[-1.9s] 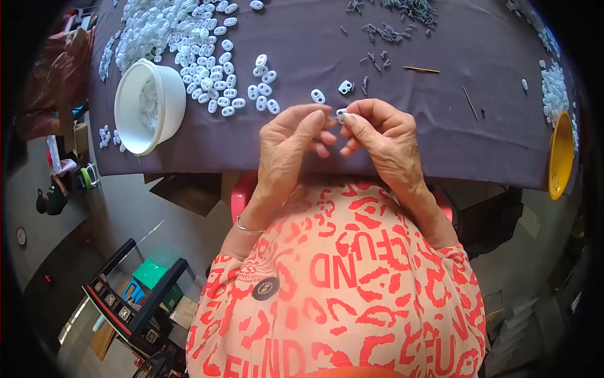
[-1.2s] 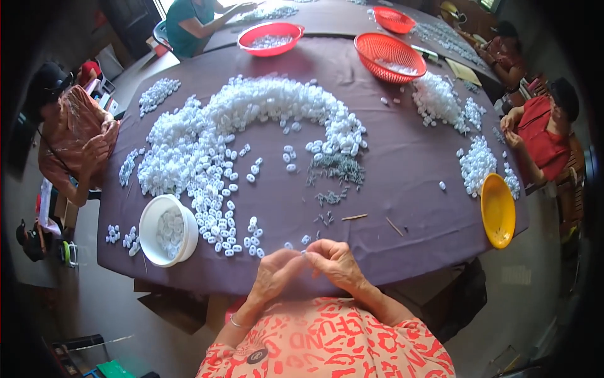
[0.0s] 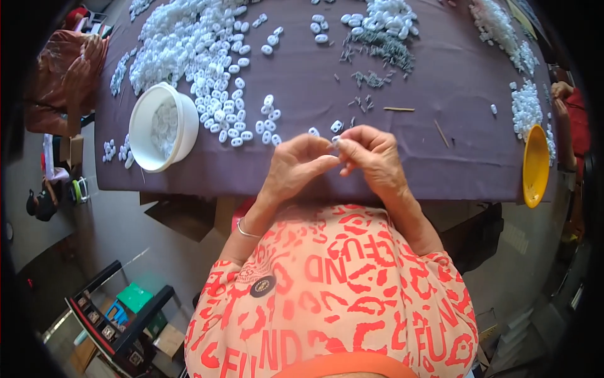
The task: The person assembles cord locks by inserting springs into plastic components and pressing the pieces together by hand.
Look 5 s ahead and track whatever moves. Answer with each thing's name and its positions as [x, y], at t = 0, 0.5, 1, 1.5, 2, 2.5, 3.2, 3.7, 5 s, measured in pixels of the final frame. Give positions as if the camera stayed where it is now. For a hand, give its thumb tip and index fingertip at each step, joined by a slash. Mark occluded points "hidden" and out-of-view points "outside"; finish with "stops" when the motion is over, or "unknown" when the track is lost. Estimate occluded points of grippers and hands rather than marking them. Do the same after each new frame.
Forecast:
white cord lock plunger: [336, 141] [331, 153] [328, 155] [330, 153] [328, 155] [340, 148] [345, 154] [336, 160] [328, 169]
white oval cord lock housing: [314, 132] [314, 132] [314, 132] [314, 132] [314, 132] [314, 132] [326, 159] [326, 166] [325, 170]
small metal spring: [331, 145] [327, 157] [325, 158] [326, 157] [325, 157] [332, 152] [337, 158] [331, 164] hidden
left hand: [328, 156]/[326, 154] [323, 160]/[325, 160] [321, 159]/[324, 161] [318, 158]/[324, 159] [321, 158]/[324, 161] [310, 152]/[300, 143] [314, 156]/[317, 152] [316, 165]/[318, 158] [319, 169]/[319, 163]
right hand: [342, 141]/[338, 142] [336, 153]/[333, 153] [333, 156]/[330, 155] [335, 154]/[332, 153] [331, 155]/[330, 155] [342, 150]/[339, 150] [349, 155]/[346, 155] [340, 160]/[338, 161] [332, 166]/[332, 169]

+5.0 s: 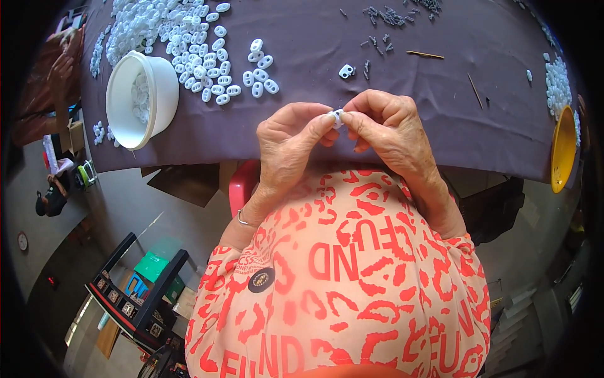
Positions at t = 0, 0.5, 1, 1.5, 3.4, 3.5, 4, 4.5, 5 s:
white cord lock plunger: [340, 116] [339, 114] [332, 104] [333, 112] hidden [332, 118] [129, 95] hidden hidden
white oval cord lock housing: [335, 119] [332, 113] [328, 106] [329, 116] [328, 123] [327, 119] [128, 99] hidden hidden
white oval cord lock housing: hidden hidden hidden hidden hidden hidden hidden [270, 43] [304, 65]
right hand: [346, 113]/[345, 116] [343, 111]/[340, 115] [336, 117]/[340, 101] [335, 130]/[340, 108] [336, 135]/[334, 118] [334, 135]/[330, 109] [360, 109]/[357, 86] [379, 97]/[380, 86] [370, 78]/[369, 65]

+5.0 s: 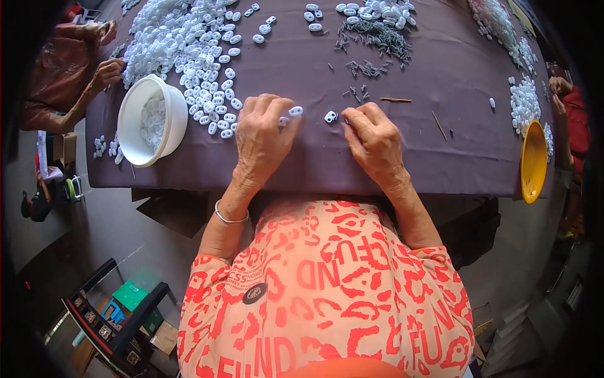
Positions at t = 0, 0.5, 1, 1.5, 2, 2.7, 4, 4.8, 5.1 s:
white oval cord lock housing: [295, 112] hidden hidden hidden hidden hidden hidden [268, 135] [268, 135]
left hand: [297, 117]/[291, 110] [295, 119]/[299, 112] [298, 117]/[295, 108] [304, 122]/[299, 114] [282, 119]/[283, 104] [281, 117]/[281, 103] [307, 135]/[305, 130] [296, 144]/[300, 147] [291, 140]/[294, 140]
right hand: [349, 123]/[348, 112] [355, 117]/[351, 108] [301, 13]/[298, 4] [272, 17]/[272, 12] [309, 111]/[303, 104] [286, 88]/[282, 81] [342, 132]/[344, 128] [337, 116]/[333, 106] [339, 118]/[339, 109]

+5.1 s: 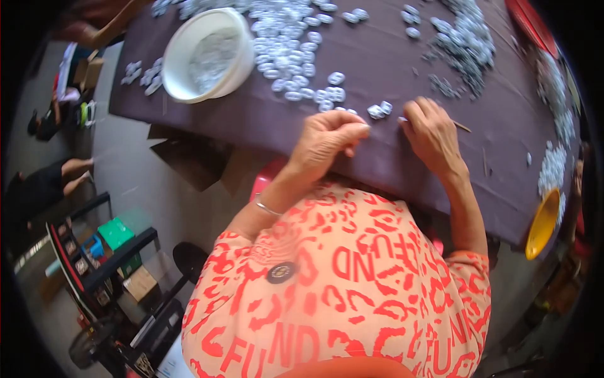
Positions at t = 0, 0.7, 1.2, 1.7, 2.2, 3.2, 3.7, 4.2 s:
white cord lock plunger: [402, 120] [399, 122] [399, 142] [397, 145] [397, 150] stops
left hand: [363, 126]/[364, 127] [361, 129]/[362, 130] [382, 142]/[382, 143] [375, 141]/[377, 142] [378, 148]/[378, 147] [378, 159]/[377, 152] stops
right hand: [405, 121]/[410, 114] [402, 127]/[404, 117] [405, 145]/[400, 135] [399, 145]/[394, 140] [402, 151]/[399, 142] [398, 160]/[394, 152] [397, 163]/[390, 160] [394, 162]/[391, 154]

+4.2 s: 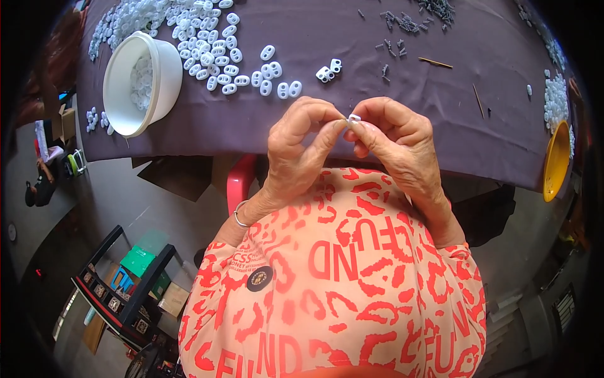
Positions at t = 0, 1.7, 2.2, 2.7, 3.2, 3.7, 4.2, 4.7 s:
white cord lock plunger: [354, 118] [345, 109] [348, 105] [346, 103] [345, 104] [356, 98] [354, 95] [363, 103]
white oval cord lock housing: [295, 89] [295, 89] [295, 89] [295, 89] [295, 89] [295, 89] [321, 95] [333, 109]
small metal spring: [346, 121] [337, 114] [342, 109] [341, 107] [344, 104] [346, 102] [344, 98] [352, 106]
left hand: [336, 124]/[338, 118] [334, 121]/[333, 107] [333, 111]/[337, 109] [335, 108]/[335, 109] [337, 107]/[335, 109] [293, 95]/[279, 87] [318, 102]/[312, 94] [326, 106]/[330, 105]
right hand: [357, 126]/[351, 117] [352, 110]/[346, 109] [354, 108]/[349, 107] [354, 103]/[350, 105] [352, 105]/[348, 107] [359, 98]/[355, 98] [358, 94]/[354, 96] [366, 102]/[361, 102]

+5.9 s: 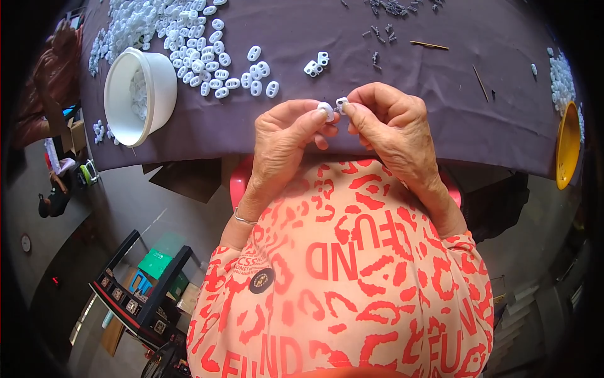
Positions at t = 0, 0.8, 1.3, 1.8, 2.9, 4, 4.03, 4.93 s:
white cord lock plunger: [342, 104] [336, 108] [338, 109] [336, 109] [330, 99] [328, 101] [328, 101] [327, 95]
right hand: [347, 104]/[347, 103] [343, 108]/[341, 108] [344, 106]/[341, 110] [343, 107]/[340, 112] [338, 98]/[335, 98] [334, 100]/[335, 103] [333, 100]/[335, 103] [334, 92]/[335, 94]

